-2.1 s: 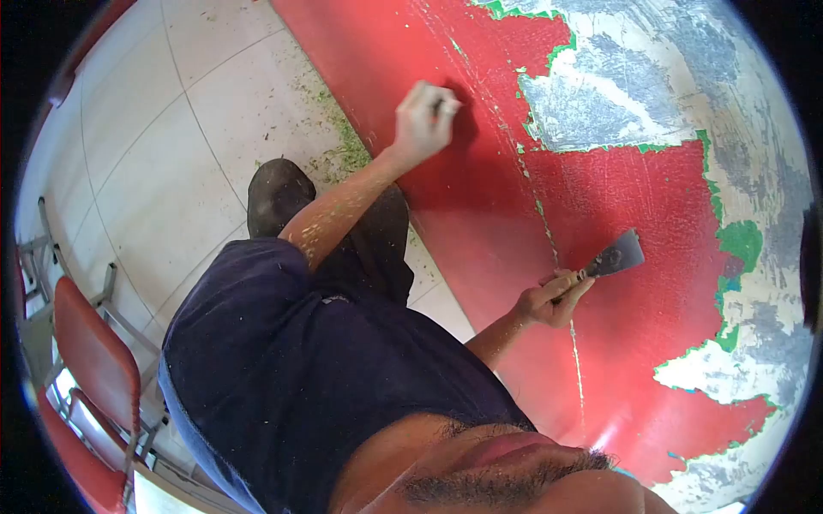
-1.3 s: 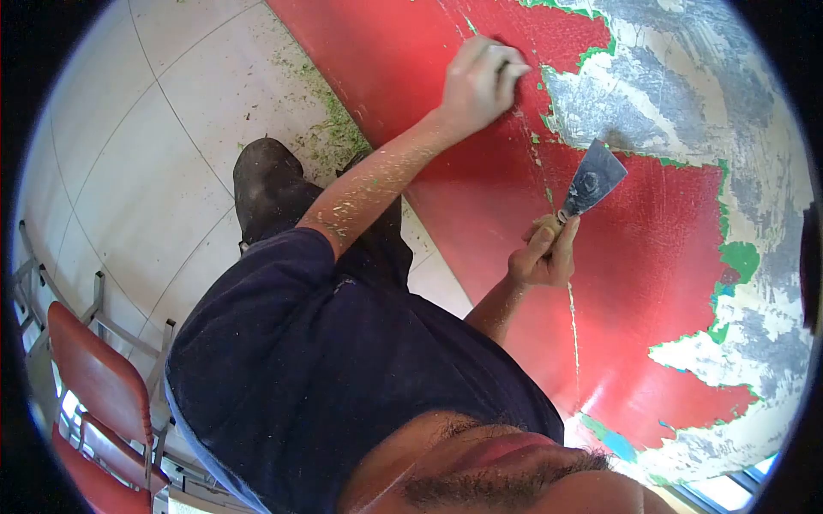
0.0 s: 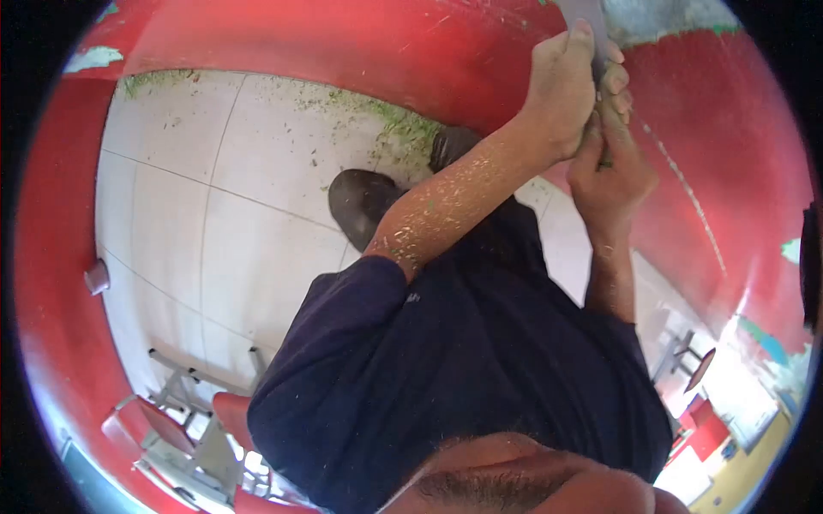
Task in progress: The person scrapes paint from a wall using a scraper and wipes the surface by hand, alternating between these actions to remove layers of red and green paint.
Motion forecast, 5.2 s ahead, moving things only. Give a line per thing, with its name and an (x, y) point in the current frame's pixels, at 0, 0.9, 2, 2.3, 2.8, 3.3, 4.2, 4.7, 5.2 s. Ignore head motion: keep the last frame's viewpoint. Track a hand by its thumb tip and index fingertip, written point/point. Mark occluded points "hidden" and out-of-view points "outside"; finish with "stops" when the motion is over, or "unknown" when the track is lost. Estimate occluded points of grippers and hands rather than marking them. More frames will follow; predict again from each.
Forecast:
metal paint scraper with wooden handle: (597, 62) (576, 44) (585, 40) (581, 35) (580, 27) (571, 24) (554, 14) (562, 15) (596, 35)
left hand: (575, 18)/(611, 56) (557, 13)/(589, 43) (554, 7)/(597, 42) outside/(589, 12) outside/(599, 8) outside/(592, 4) outside/(581, 18) outside/(577, 19) outside/(610, 23)
right hand: (593, 111)/(595, 79) (580, 113)/(581, 84) (585, 105)/(583, 76) (592, 113)/(593, 79) (584, 111)/(590, 85) (578, 105)/(586, 82) (578, 87)/(575, 62) (583, 93)/(579, 69) (600, 101)/(600, 74)

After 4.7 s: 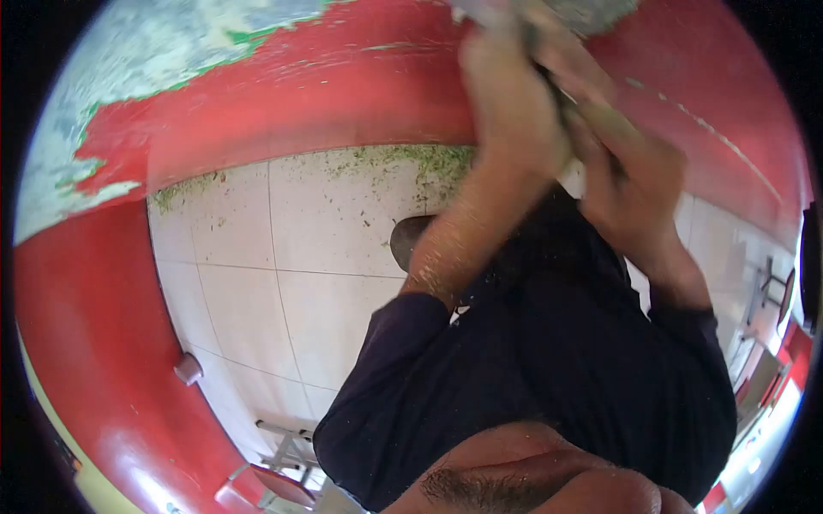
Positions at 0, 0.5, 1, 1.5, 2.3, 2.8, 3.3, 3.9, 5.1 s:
metal paint scraper with wooden handle: (529, 41) (576, 49) (574, 47) (568, 33) (586, 25) (574, 46) (552, 48) (546, 44) (709, 95)
left hand: outside/(546, 38) outside/(584, 28) outside/(592, 27) outside/(588, 16) outside outside/(563, 8) (497, 4)/(569, 37) (482, 4)/(550, 40) (502, 9)/outside
right hand: (588, 127)/(574, 103) (608, 125)/(598, 97) (601, 132)/(589, 95) (605, 114)/(594, 82) (621, 116)/(611, 86) (610, 122)/(592, 91) (598, 124)/(585, 100) (590, 119)/(573, 97) (715, 151)/(715, 100)

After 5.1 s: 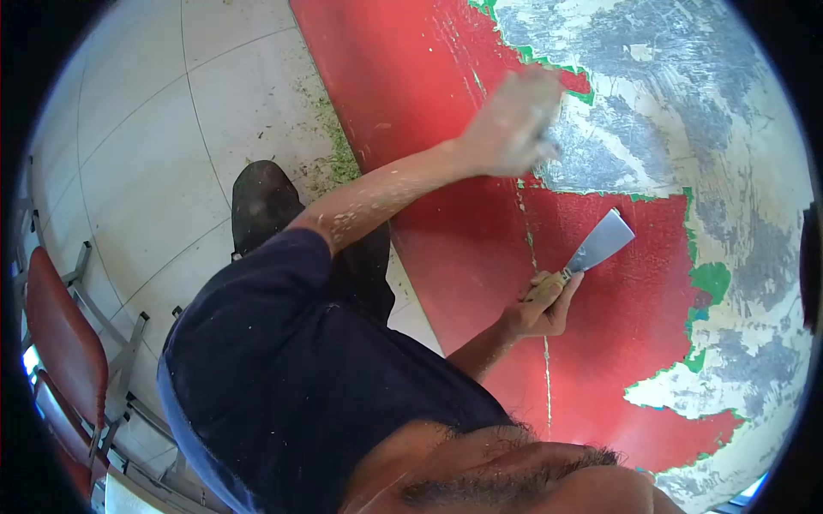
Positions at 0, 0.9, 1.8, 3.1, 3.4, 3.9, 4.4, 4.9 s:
metal paint scraper with wooden handle: (581, 261) (564, 243) (500, 224) (547, 156) (551, 139) (556, 158) (543, 160) (536, 147)
left hand: (549, 133)/(556, 93) (551, 154)/(574, 132) (497, 169)/(510, 154) (549, 134)/(556, 162) (554, 119)/(556, 149) (557, 134)/(562, 166) (547, 130)/(552, 161) (546, 121)/(548, 154)
right hand: (559, 287)/(581, 269) (541, 276)/(563, 256) (487, 264)/(507, 238) (520, 201)/(530, 182) (520, 183)/(529, 165) (522, 202)/(535, 180) (509, 205)/(523, 184) (504, 190)/(516, 175)

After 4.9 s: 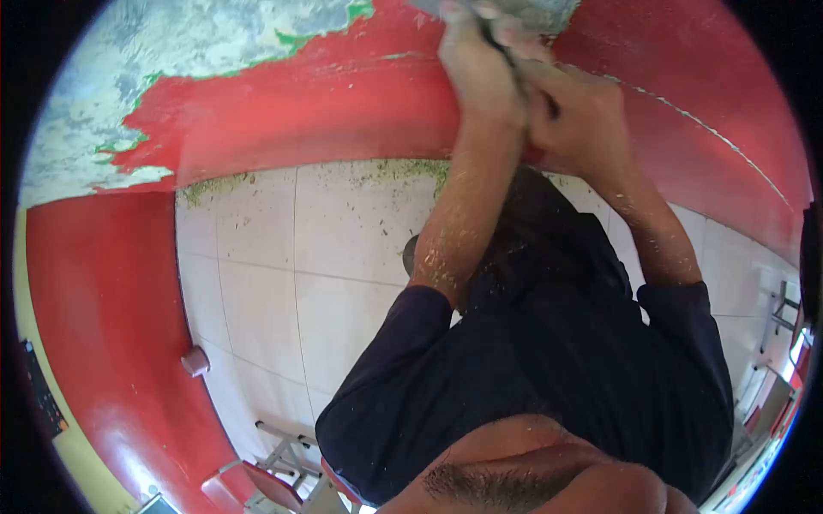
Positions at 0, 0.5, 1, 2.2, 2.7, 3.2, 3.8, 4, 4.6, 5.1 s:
metal paint scraper with wooden handle: (490, 36) (503, 12) (510, 17) (524, 33) (499, 36) (470, 33) (488, 31) (510, 39) (497, 46) (490, 31)
left hand: (457, 7)/(504, 22) outside outside/(520, 15) outside/(518, 17) outside/(511, 22) (459, 7)/(510, 30) (443, 8)/(498, 28) (471, 23)/(521, 43) (459, 26)/(509, 49) (461, 9)/(512, 34)
right hand: (534, 103)/(520, 79) (541, 78)/(523, 44) (536, 93)/(520, 53) (542, 89)/(526, 57) (538, 89)/(514, 55) (535, 97)/(511, 66) (525, 94)/(500, 67) (558, 109)/(540, 78) (511, 70)/(475, 33) (538, 82)/(496, 36)

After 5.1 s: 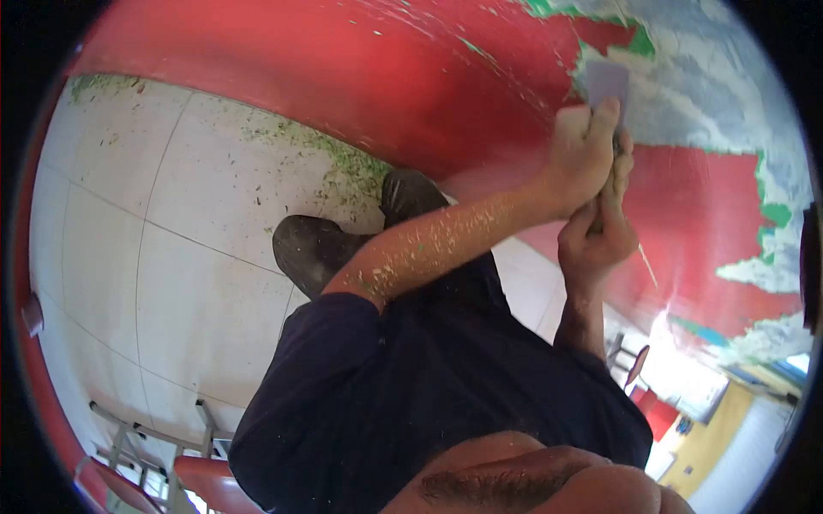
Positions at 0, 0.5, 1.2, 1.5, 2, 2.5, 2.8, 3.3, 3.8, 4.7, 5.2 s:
metal paint scraper with wooden handle: (613, 128) (609, 124) (603, 111) (602, 128) (635, 137) (648, 138) (649, 132) (652, 138) (642, 140) (637, 202) (575, 194)
left hand: (612, 96)/(626, 146) (604, 96)/(617, 142) (604, 76)/(617, 126) (610, 84)/(619, 135) (629, 97)/(642, 151) (652, 104)/(655, 160) (653, 94)/(657, 155) (663, 98)/(666, 151) (644, 101)/(652, 152) (564, 72)/(554, 9) (582, 161)/(580, 149)
right hand: (606, 184)/(621, 141) (595, 190)/(603, 151) (592, 184)/(605, 136) (600, 180)/(612, 132) (614, 195)/(631, 152) (629, 191)/(639, 154) (628, 195)/(642, 153) (638, 187)/(655, 153) (627, 204)/(638, 166) (621, 235)/(642, 212) (580, 221)/(587, 197)

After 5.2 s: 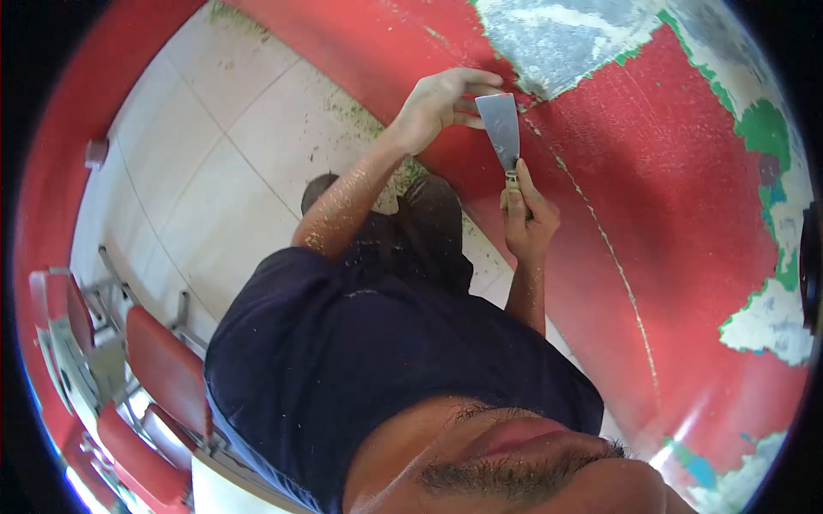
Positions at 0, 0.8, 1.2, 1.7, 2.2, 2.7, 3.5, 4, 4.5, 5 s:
metal paint scraper with wooden handle: (508, 157) (478, 149) (499, 167) (460, 152) (547, 183) (545, 163) (544, 127) (505, 100) (496, 57) (479, 44)
left hand: (473, 90)/(494, 96) (494, 51)/(483, 4) outside (433, 105)/(443, 79) (487, 96)/(484, 63) (541, 125)/(567, 146) (533, 95)/(554, 129) (506, 65)/(519, 104) (481, 29)/(505, 69) (474, 9)/(488, 44)
right hand: (517, 192)/(521, 162) (479, 184)/(487, 157) (502, 202)/(509, 174) (480, 194)/(482, 160) (530, 217)/(548, 191) (537, 205)/(556, 174) (539, 184)/(540, 166) (498, 144)/(506, 124) (479, 124)/(481, 87) (467, 98)/(471, 73)

